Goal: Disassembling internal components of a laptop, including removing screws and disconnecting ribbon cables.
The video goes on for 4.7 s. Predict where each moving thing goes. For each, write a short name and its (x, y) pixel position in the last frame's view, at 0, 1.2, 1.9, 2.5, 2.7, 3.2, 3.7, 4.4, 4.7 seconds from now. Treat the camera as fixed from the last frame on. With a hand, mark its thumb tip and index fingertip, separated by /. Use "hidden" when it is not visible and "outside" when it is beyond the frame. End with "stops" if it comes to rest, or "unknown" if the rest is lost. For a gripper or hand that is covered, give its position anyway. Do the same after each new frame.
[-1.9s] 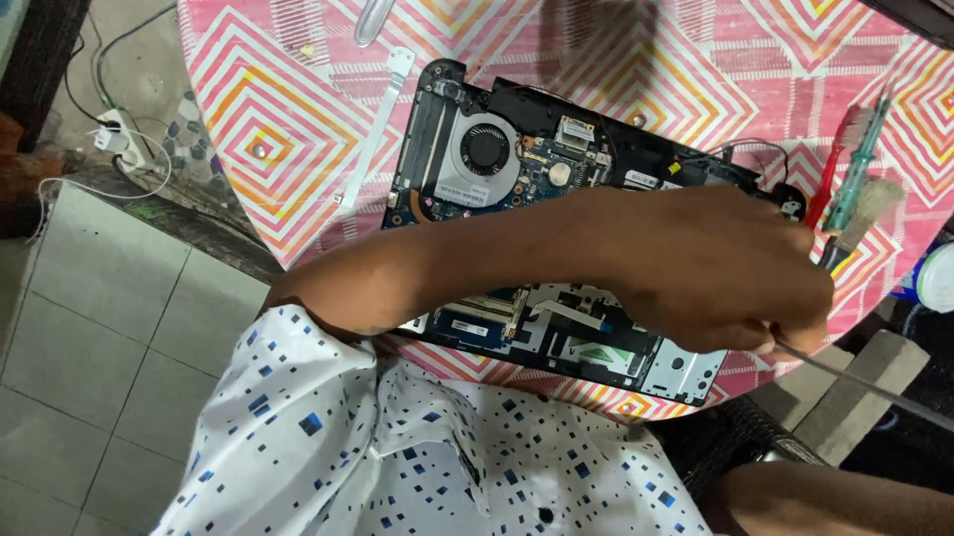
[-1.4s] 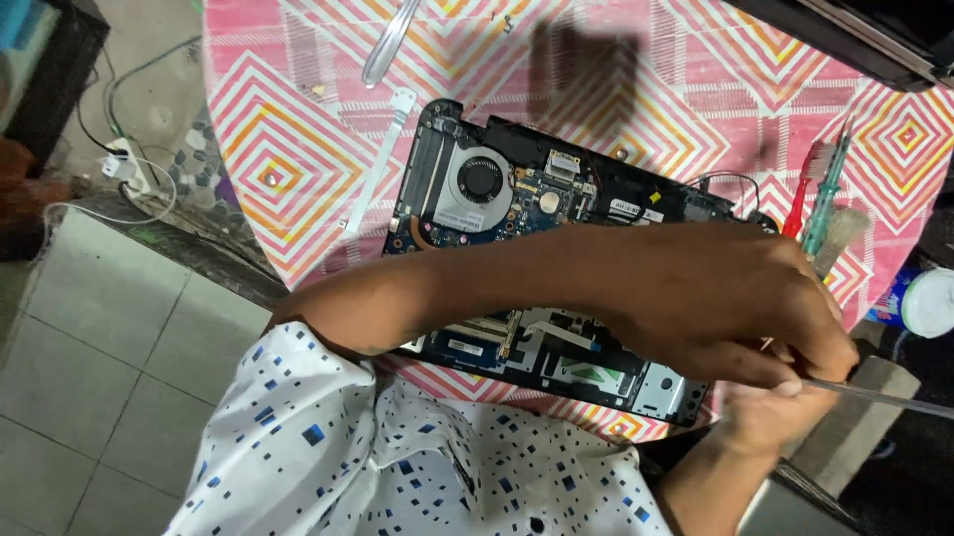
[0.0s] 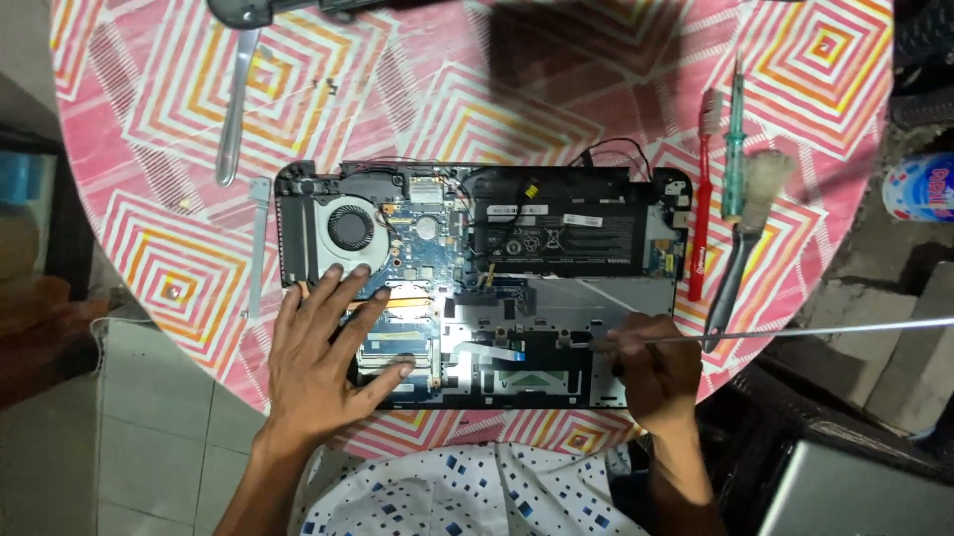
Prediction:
long screwdriver with blue and white handle: (805, 331) (891, 255) stops
thin black laptop cable: (614, 141) (620, 124) (610, 149) (612, 138) (613, 139) (621, 144) (608, 140) (598, 130) (599, 136)
left hand: (408, 363)/(385, 295) (622, 132)/(613, 134) (656, 177)/(631, 158) (651, 152)/(631, 146) (644, 153)/(623, 146) (637, 150)/(618, 151) (629, 140)/(626, 146) (618, 126)/(620, 138) (608, 136)/(608, 148)
right hand: (631, 340)/(616, 344) (646, 298)/(625, 306) stops

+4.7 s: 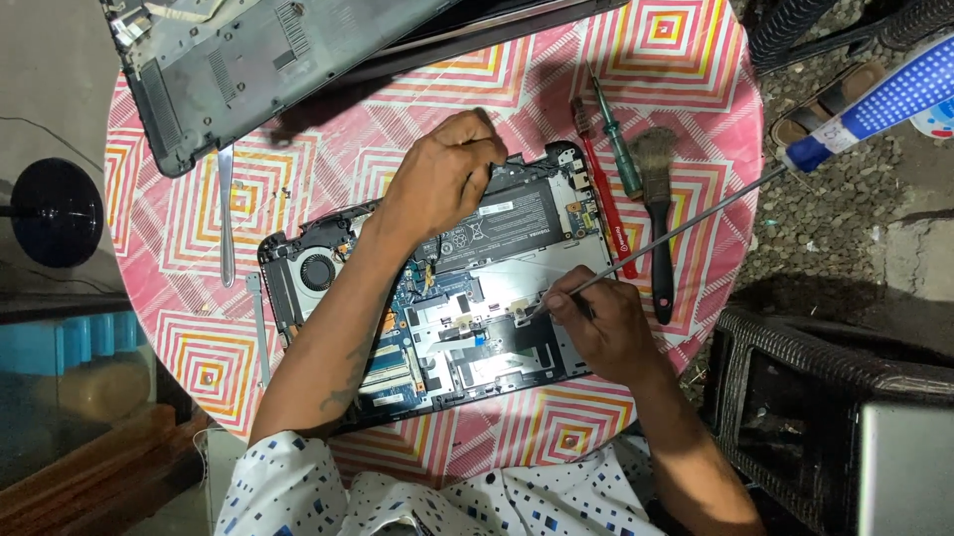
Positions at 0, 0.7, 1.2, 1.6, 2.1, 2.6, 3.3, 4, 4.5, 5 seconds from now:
long screwdriver with blue and white handle: (750, 186) (749, 186) (749, 190) (751, 191) (753, 198) (752, 198) (742, 207) (771, 211) (738, 219) (741, 219)
thin black laptop cable: (496, 165) hidden hidden hidden hidden hidden hidden hidden (451, 181) (458, 179)
left hand: (487, 164)/(494, 173) (493, 179)/(502, 176) (494, 187)/(503, 179) (499, 195)/(511, 180) (513, 206)/(531, 180) (510, 213)/(543, 178) (526, 197)/(563, 177) (487, 205)/(515, 180) (427, 196)/(429, 189) (442, 195)/(454, 190)

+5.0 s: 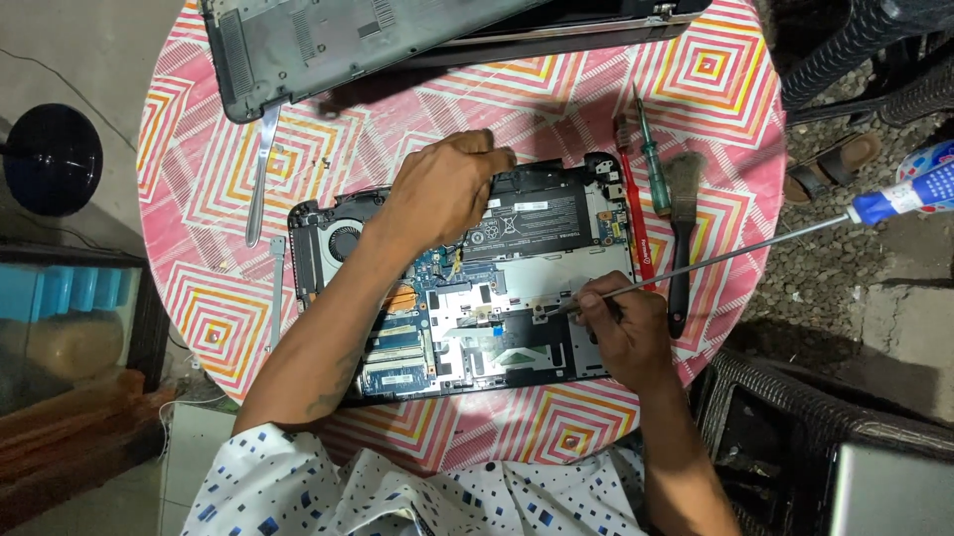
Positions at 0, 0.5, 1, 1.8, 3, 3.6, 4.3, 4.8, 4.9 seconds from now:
thin black laptop cable: (504, 171) (508, 171) (531, 158) (528, 168) (520, 171) (520, 174) (486, 176) (469, 184) (470, 181)
left hand: (487, 184)/(497, 181) (475, 180)/(488, 186) (499, 171)/(512, 172) (509, 174)/(520, 176) (493, 171)/(527, 167) (489, 174)/(503, 187) (498, 154)/(516, 164) (460, 187)/(466, 179) (457, 179)/(463, 176)

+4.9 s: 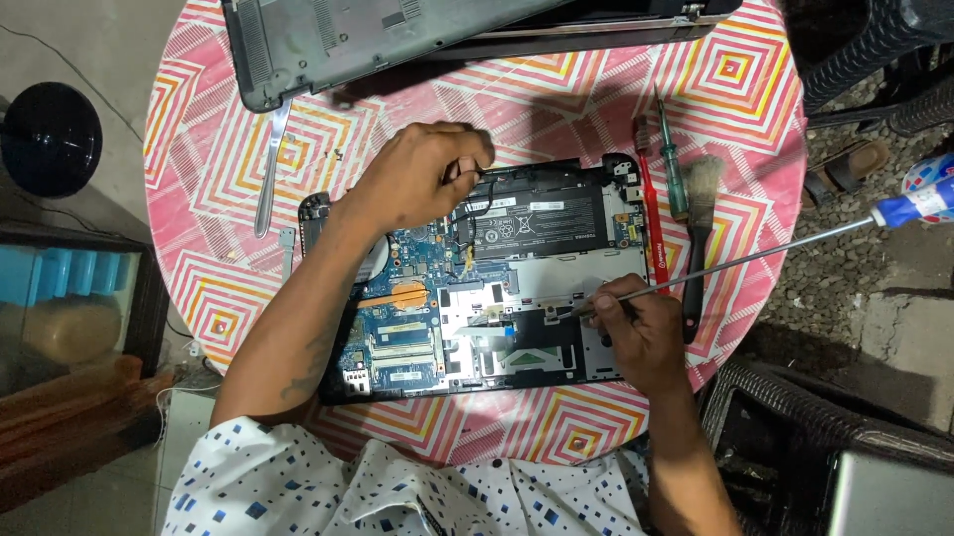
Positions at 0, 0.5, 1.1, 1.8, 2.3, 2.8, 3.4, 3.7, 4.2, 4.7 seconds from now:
long screwdriver with blue and white handle: (784, 247) (785, 246) (784, 247) (785, 251) (776, 249) (709, 274) (663, 280) (663, 276) (674, 278) (681, 333)
thin black laptop cable: (486, 179) (486, 178) (486, 184) (487, 181) (482, 186) (464, 204) stops
left hand: (474, 176)/(480, 173) (472, 174)/(478, 173) (475, 186)/(474, 187) (461, 166)/(486, 172) (463, 192)/(468, 186) (379, 207)/(385, 192) (200, 288)/(215, 283) (271, 176)/(287, 186) (300, 163)/(308, 155) (444, 374)/(439, 386)
right hand: (603, 293)/(592, 306) (603, 292)/(591, 307) (600, 293)/(590, 308) (602, 294)/(591, 309) (602, 295)/(591, 309) (614, 295)/(607, 299) (626, 282)/(628, 295) (616, 282)/(619, 297) (629, 287)/(627, 293) (641, 332)/(634, 347)

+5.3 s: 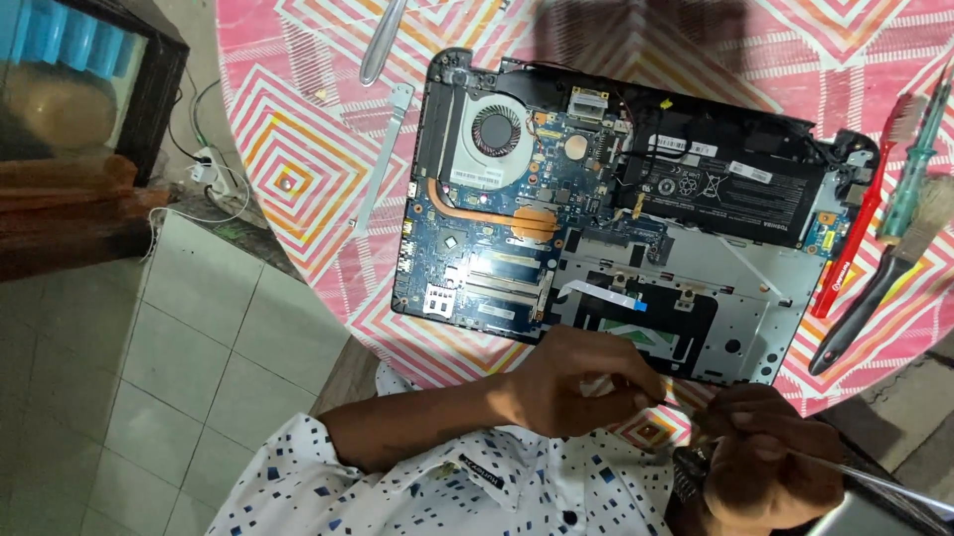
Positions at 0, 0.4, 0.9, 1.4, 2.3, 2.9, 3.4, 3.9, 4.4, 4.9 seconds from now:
long screwdriver with blue and white handle: (835, 466) (835, 461) (839, 451) (856, 450) (875, 456) (858, 441) (817, 320) (749, 289) (752, 306) (815, 317)
left hand: (647, 395)/(660, 394) (645, 390)/(664, 384) (649, 392)/(668, 387) (646, 382)/(671, 381) (650, 383)/(657, 372) (629, 375)/(660, 362) (513, 266)/(523, 252) (494, 248)/(515, 240) (492, 249)/(512, 241) (615, 307)/(605, 263)
right hand: (770, 437)/(755, 431) (756, 421)/(749, 430) (758, 419)/(751, 419) (752, 420)/(740, 411) (745, 411)/(729, 402) (738, 400)/(731, 396) (640, 279)/(630, 281) (591, 248)/(589, 248) (583, 250)/(580, 248) (599, 257)/(599, 263)

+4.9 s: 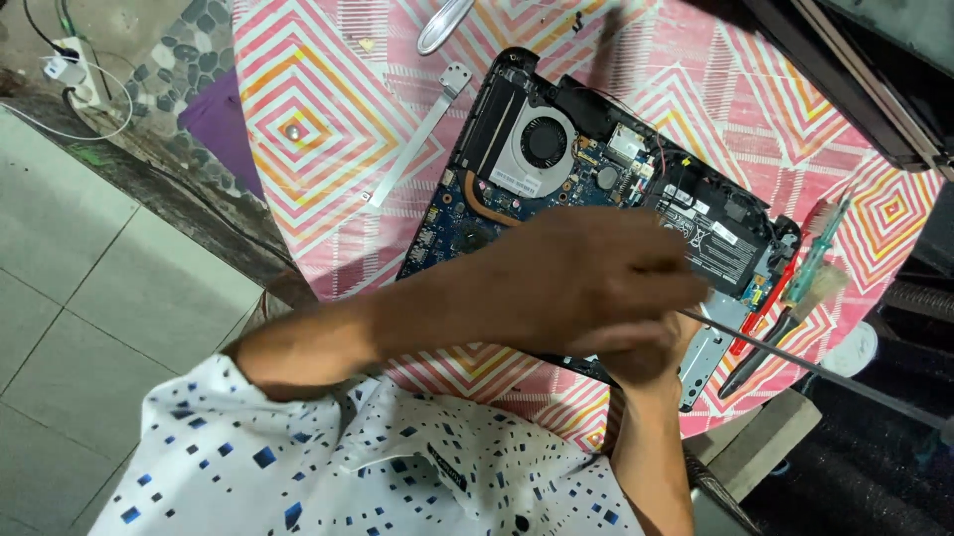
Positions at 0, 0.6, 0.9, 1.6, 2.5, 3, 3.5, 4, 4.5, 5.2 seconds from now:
long screwdriver with blue and white handle: (797, 362) (783, 363) (766, 330) (771, 343) (808, 356) (844, 480) (838, 522) outside (792, 497) (793, 456)
left hand: (675, 335)/(684, 297) (650, 193)/(640, 176) (613, 174)/(607, 158) (580, 212)/(603, 198) (607, 269)/(600, 264) (721, 320)/(714, 329) (723, 347)/(713, 358) (704, 365)/(686, 383) (697, 381)/(698, 378) (663, 391)/(675, 386)
right hand: (619, 283)/(609, 286) (648, 291)/(631, 297) (629, 274)/(614, 281) (656, 287)/(642, 291) (692, 300)/(681, 300) (761, 411)/(735, 384) (743, 432)/(714, 407) (738, 437)/(720, 419) (703, 434)/(684, 421) (682, 407)/(677, 409)

